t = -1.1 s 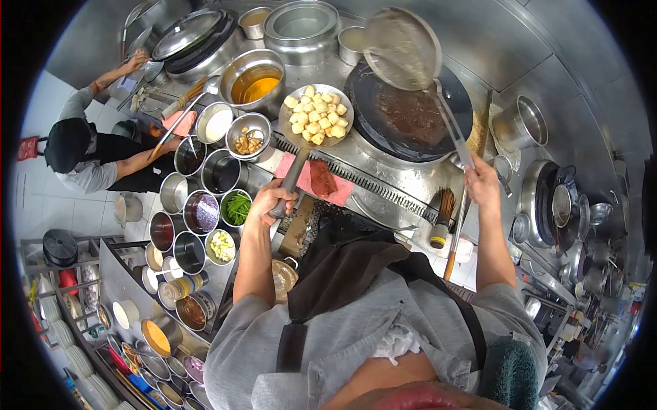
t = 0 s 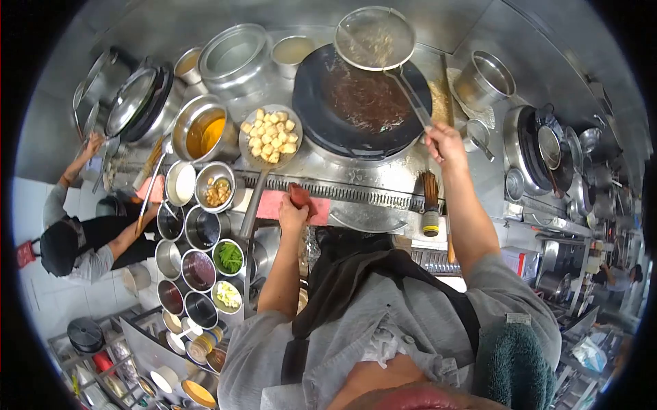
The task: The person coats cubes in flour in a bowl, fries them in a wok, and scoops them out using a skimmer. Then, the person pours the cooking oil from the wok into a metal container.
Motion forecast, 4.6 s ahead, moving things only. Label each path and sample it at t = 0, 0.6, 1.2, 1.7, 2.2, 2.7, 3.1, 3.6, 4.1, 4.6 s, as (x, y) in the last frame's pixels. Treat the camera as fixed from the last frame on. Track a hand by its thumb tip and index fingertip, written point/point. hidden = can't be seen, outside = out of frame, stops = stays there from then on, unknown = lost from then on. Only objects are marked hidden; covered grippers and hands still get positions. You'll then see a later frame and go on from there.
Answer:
black wok: (361, 99) (361, 99) (363, 97) (368, 106) (451, 88) (538, 107) (551, 109) (550, 101) (551, 91) (553, 85)
fine mesh strainer with metal handle: (375, 39) (486, 49) (497, 59) stops
small dark red cloth: (301, 197) (331, 181) (358, 155) (346, 164) (424, 133) (521, 129) (542, 128) (543, 123) (549, 117) (550, 113)
long steel ladle with wooden grip: (443, 102) (443, 102) (443, 102) (491, 142) (555, 146) (606, 152) (611, 143) (608, 127) (604, 107) (598, 96)
left hand: (305, 205)/(290, 199) (329, 168)/(331, 170) (363, 153)/(356, 142) (349, 164)/(348, 153) (431, 131)/(432, 123) (535, 124)/(537, 131) (554, 122)/(559, 129) (552, 115)/(559, 123) (555, 107)/(562, 115) (555, 104)/(563, 114)
right hand: (429, 129)/(426, 121) (504, 124)/(500, 116) (480, 224)/(480, 223) (468, 263)/(469, 262) (530, 276)/(534, 270) (581, 271)/(586, 266) (594, 259)/(600, 251) (604, 243)/(609, 234) (614, 222)/(618, 215) (616, 214)/(621, 203)

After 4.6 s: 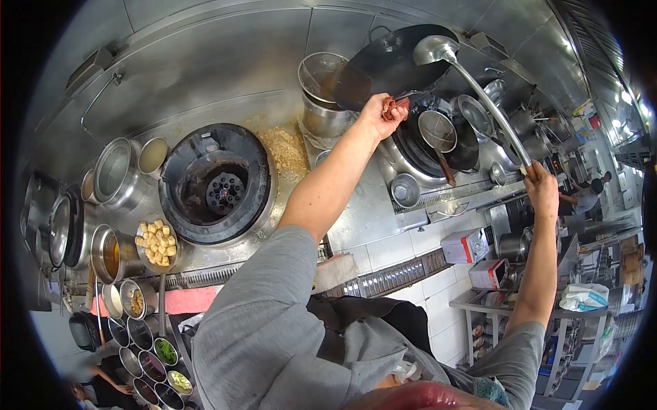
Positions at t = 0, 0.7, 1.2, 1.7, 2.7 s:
black wok: (395, 70) (362, 73) (205, 203) (205, 189) (203, 190)
fine mesh strainer with metal handle: (322, 77) (322, 77) (322, 77) (322, 77) (272, 77)
small dark red cloth: (393, 107) (324, 139) (198, 270) (191, 253) (186, 294)
long steel ladle with wooden grip: (435, 50) (386, 55) (301, 187) (288, 203) (288, 203)
left hand: (388, 95)/(404, 101) (325, 141)/(327, 128) (200, 268)/(194, 260) (192, 246)/(189, 241) (193, 295)/(178, 293)
right hand: (530, 180)/(532, 161) (426, 246)/(429, 240) (348, 291)/(351, 288) (376, 173)/(389, 152) (321, 157)/(321, 144)

